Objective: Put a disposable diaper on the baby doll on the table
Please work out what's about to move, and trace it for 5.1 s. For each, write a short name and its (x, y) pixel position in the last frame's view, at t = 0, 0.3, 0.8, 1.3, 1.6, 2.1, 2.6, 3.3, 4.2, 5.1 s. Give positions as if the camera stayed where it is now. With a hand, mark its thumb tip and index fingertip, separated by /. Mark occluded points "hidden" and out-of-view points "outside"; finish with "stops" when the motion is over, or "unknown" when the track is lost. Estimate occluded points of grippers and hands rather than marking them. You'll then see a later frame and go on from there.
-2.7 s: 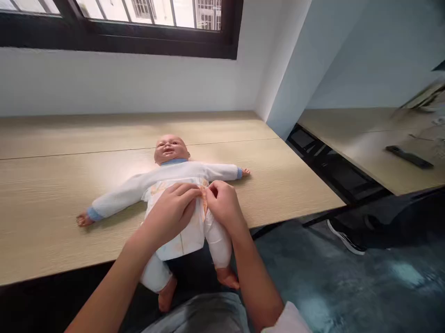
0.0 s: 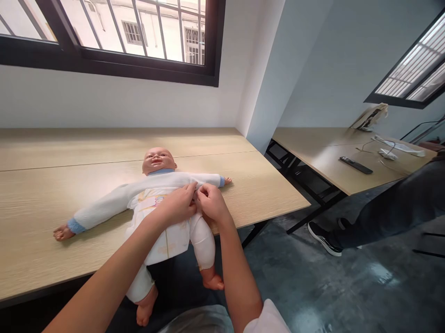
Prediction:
left hand: (192, 203)/(201, 189) (193, 204)/(199, 182) (192, 206)/(198, 178) (190, 211)/(196, 207) (199, 209)/(194, 212) (139, 244)/(139, 240) (147, 253)/(129, 227) (147, 231)/(139, 216) (148, 232)/(138, 214) (135, 249)/(125, 229)
right hand: (199, 192)/(202, 198) (193, 193)/(193, 198) (191, 201)/(185, 210) (203, 219)/(194, 214) (192, 232)/(192, 219) (200, 240)/(198, 244) (174, 248)/(182, 226) (175, 224)/(186, 212) (162, 224)/(178, 202) (176, 230)/(183, 208)

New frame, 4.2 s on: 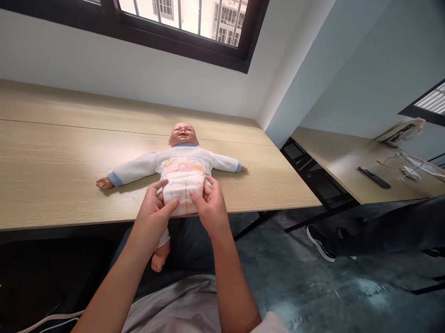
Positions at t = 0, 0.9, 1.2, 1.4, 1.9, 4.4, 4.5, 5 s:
baby doll in white outfit: (185, 164) (185, 164) (183, 165) (183, 166) (181, 165) (147, 294) stops
white printed disposable diaper: (186, 186) (185, 186) (184, 187) (185, 187) (182, 188) (156, 331) (157, 326) outside
left hand: (181, 194)/(170, 179) (170, 206)/(160, 189) (177, 213)/(153, 183) (175, 209)/(164, 184) (152, 212)/(156, 184) outside/(108, 312) outside/(113, 310) (119, 330)/outside
right hand: (194, 190)/(206, 175) (202, 199)/(209, 182) (194, 212)/(205, 190) (201, 201)/(210, 188) (212, 204)/(211, 190) (172, 292)/(178, 282) (174, 287)/(179, 280) (183, 279)/(186, 290)

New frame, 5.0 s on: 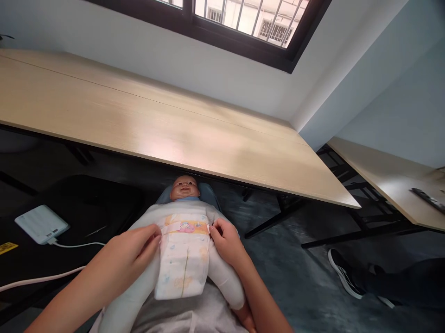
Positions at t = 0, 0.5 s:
left hand: (166, 235)/(163, 245) (175, 227)/(170, 237)

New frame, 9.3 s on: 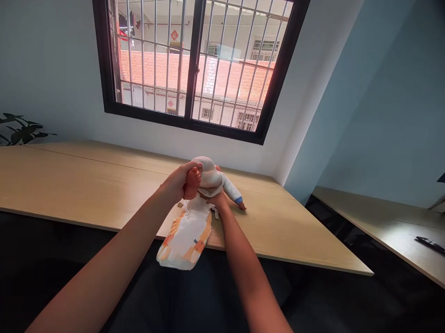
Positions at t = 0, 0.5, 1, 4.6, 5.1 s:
baby doll in white outfit: (210, 178) (210, 188) (208, 191) (205, 196) (206, 195)
left hand: (203, 165)/(193, 173) (205, 201)/(193, 209) (200, 220)/(189, 226) unknown

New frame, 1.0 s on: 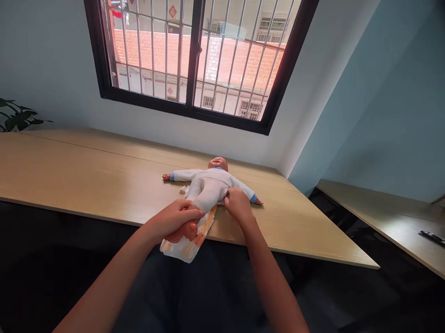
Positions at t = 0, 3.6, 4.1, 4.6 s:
white printed disposable diaper: hidden hidden (203, 222) (209, 232)

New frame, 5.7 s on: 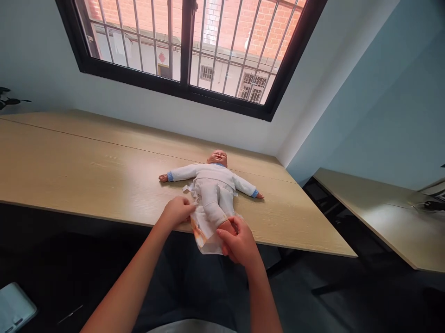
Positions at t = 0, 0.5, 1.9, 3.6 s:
white printed disposable diaper: hidden (208, 216) (217, 219) (217, 197)
right hand: (220, 230)/(224, 227) (217, 222)/(219, 212) (238, 193)/(234, 192) (240, 201)/(238, 208)

